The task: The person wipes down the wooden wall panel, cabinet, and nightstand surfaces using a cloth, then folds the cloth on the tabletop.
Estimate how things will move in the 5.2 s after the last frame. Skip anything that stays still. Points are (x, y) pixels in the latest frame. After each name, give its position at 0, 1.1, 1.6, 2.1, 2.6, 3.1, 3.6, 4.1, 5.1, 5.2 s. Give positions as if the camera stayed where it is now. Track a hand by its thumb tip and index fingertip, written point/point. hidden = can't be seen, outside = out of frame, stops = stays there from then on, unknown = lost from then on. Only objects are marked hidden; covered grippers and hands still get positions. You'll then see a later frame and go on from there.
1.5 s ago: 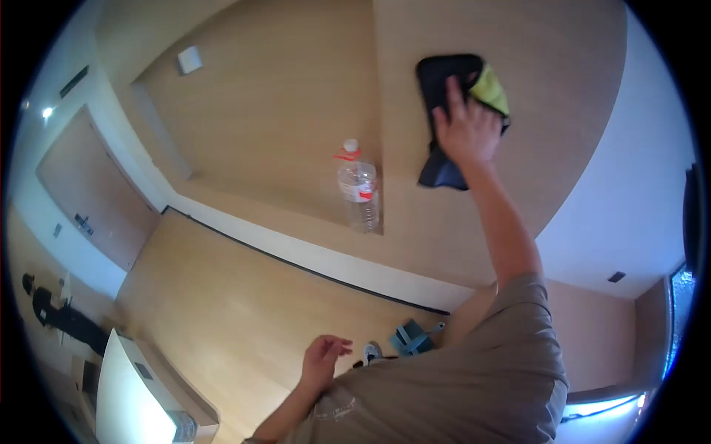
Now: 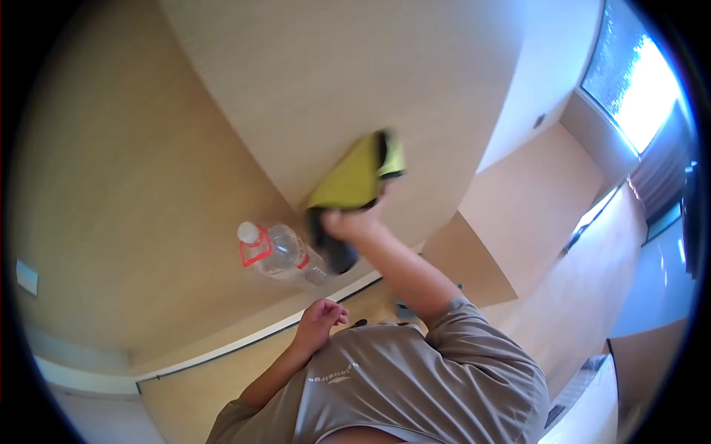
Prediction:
black and yellow cloth: (351, 194) (338, 275) (232, 323) (199, 341) (218, 330) (164, 357) (153, 361) (188, 346) (145, 364) (147, 363)
left hand: (337, 308)/(339, 310) (347, 362)/(349, 362) (270, 400)/(274, 399) (243, 411)/(246, 410) (218, 387)/(222, 386) (199, 398)/(202, 398) (186, 408)/(189, 408) (202, 381)/(206, 380) (185, 411)/(188, 411) (185, 408)/(188, 408)
right hand: (327, 197)/(358, 154) (350, 292)/(325, 287) (241, 335)/(227, 313) (210, 343)/(189, 333) (231, 339)/(207, 322) (172, 365)/(152, 350) (163, 370)/(145, 355) (203, 357)/(178, 338) (153, 376)/(136, 358) (157, 375)/(139, 358)

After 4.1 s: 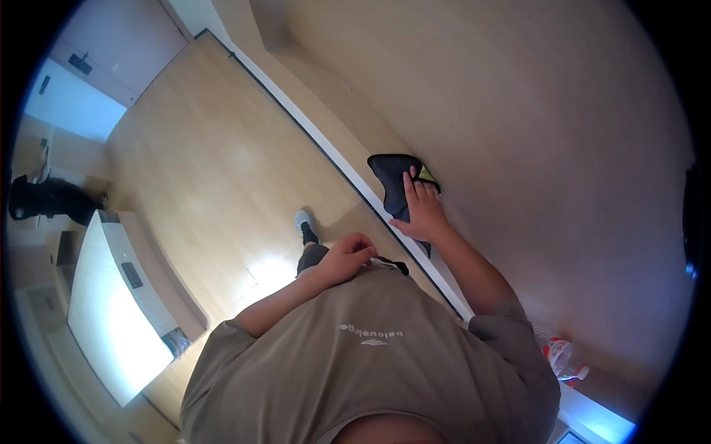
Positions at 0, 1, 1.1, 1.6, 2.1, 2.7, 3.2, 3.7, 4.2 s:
black and yellow cloth: (402, 191) (291, 72) (299, 79) (401, 191) (388, 177) (313, 100) (386, 170) (430, 219) (334, 117)
left hand: (373, 251)/(373, 251) (274, 205)/(277, 208) (284, 208)/(286, 211) (381, 256)/(380, 257) (361, 234)/(361, 236) (290, 197)/(291, 201) (362, 226)/(359, 225) (385, 240)/(382, 241) (326, 188)/(324, 192)
right hand: (394, 221)/(409, 172) (278, 92)/(291, 52) (287, 104)/(299, 61) (392, 226)/(407, 174) (380, 207)/(387, 152) (304, 124)/(302, 79) (385, 208)/(390, 159) (426, 246)/(434, 209) (334, 132)/(331, 98)

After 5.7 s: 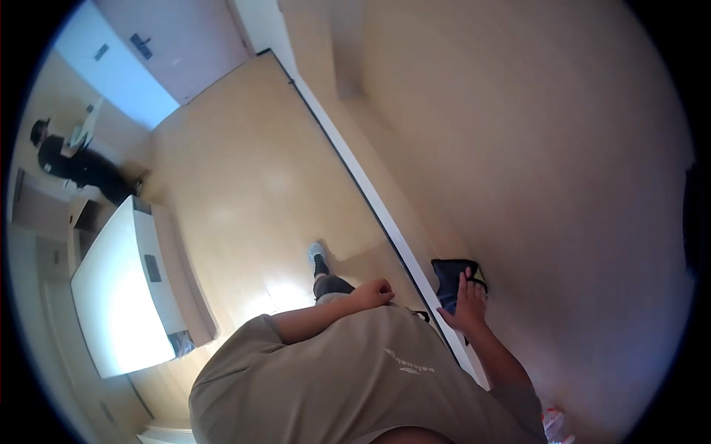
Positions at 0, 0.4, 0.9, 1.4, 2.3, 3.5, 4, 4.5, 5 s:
black and yellow cloth: (457, 285) (406, 197) (392, 177) (447, 267) (395, 168) (381, 146) (377, 143) (368, 130) (426, 215)
left hand: (391, 295)/(387, 294) (340, 263)/(338, 264) (312, 242)/(310, 242) (373, 219)/(370, 218) (386, 133)/(387, 130) (365, 105)/(362, 106) (263, 201)/(255, 204) (320, 151)/(317, 155) (263, 209)/(258, 211)
right hand: (439, 310)/(463, 272) (395, 216)/(408, 169) (390, 196)/(397, 156) (440, 287)/(459, 251) (382, 200)/(402, 161) (368, 174)/(386, 140) (364, 170)/(383, 135) (359, 155)/(377, 124) (410, 243)/(430, 207)

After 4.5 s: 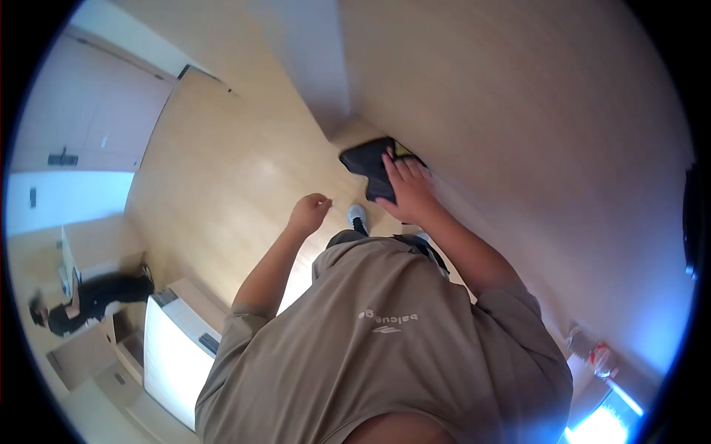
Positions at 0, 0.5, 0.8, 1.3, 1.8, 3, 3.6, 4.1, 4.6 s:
black and yellow cloth: (379, 165) (472, 235) (406, 179) (539, 297) (501, 263) (481, 253) (390, 192) (368, 170) outside
thin white plastic strip: hidden hidden hidden hidden (378, 301) (362, 264) (324, 309) hidden hidden
left hand: (330, 204)/(327, 206) (292, 265)/(286, 266) (329, 254)/(324, 254) (402, 298)/(396, 295) (378, 304)/(372, 302) (360, 266)/(364, 246) (311, 294)/(310, 290) (264, 298)/(264, 295) (258, 244)/(259, 240)
right hand: (382, 200)/(388, 155) (465, 267)/(475, 226) (400, 213)/(412, 171) (527, 313)/(551, 296) (488, 293)/(509, 259) (474, 276)/(487, 238) (384, 187)/(376, 159) (427, 159)/(409, 129) outside

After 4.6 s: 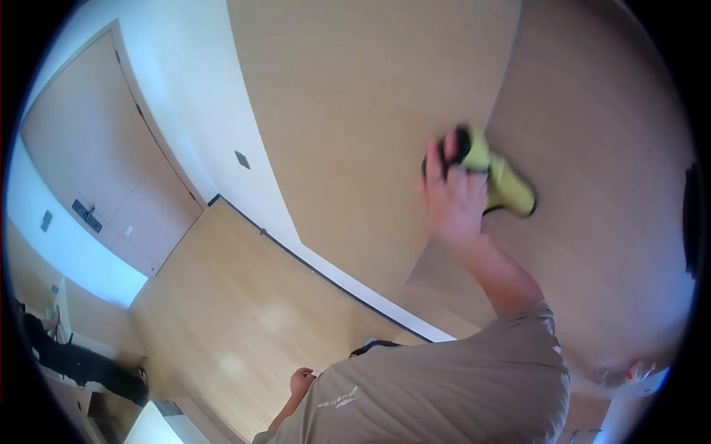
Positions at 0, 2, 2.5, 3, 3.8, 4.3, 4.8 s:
black and yellow cloth: (480, 170) (318, 113) (398, 197) (353, 124) (402, 202) (288, 183) (297, 138)
thin white plastic strip: hidden hidden hidden (304, 198) (302, 191) (296, 237) hidden
left hand: (310, 373)/(310, 370) (228, 291)/(230, 292) (218, 292)/(220, 290) (294, 194)/(298, 188) (300, 176)/(300, 174) (293, 235)/(294, 232) (295, 242)/(299, 239)
right hand: (430, 176)/(433, 141) (313, 123)/(296, 105) (374, 186)/(386, 170) (339, 136)/(341, 105) (383, 210)/(369, 183) (271, 178)/(273, 171) (271, 144)/(271, 128)

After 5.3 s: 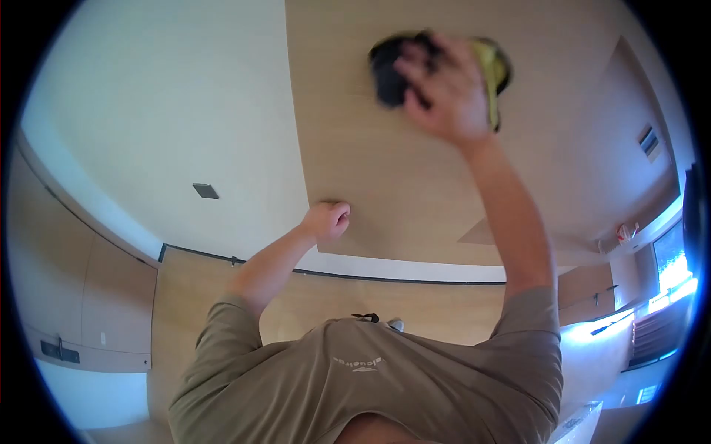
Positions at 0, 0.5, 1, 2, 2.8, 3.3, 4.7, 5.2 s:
black and yellow cloth: (439, 72) (375, 192) (483, 140) (517, 162) (587, 153) (572, 190) (573, 217) (574, 208)
thin white plastic strip: hidden hidden hidden (477, 217) (510, 206) (505, 232) (561, 198) (557, 227)
left hand: (345, 219)/(344, 216) (342, 222)/(343, 218) (353, 222)/(354, 219) (471, 219)/(474, 217) (503, 211)/(503, 211) (509, 204)/(511, 203) (557, 194)/(560, 193) (557, 203)/(558, 203)
right hand: (409, 96)/(398, 77) (365, 205)/(361, 195) (455, 139)/(470, 127) (509, 166)/(514, 153) (572, 152)/(579, 146) (564, 193)/(570, 188) (567, 222)/(568, 217) (568, 209)/(573, 204)

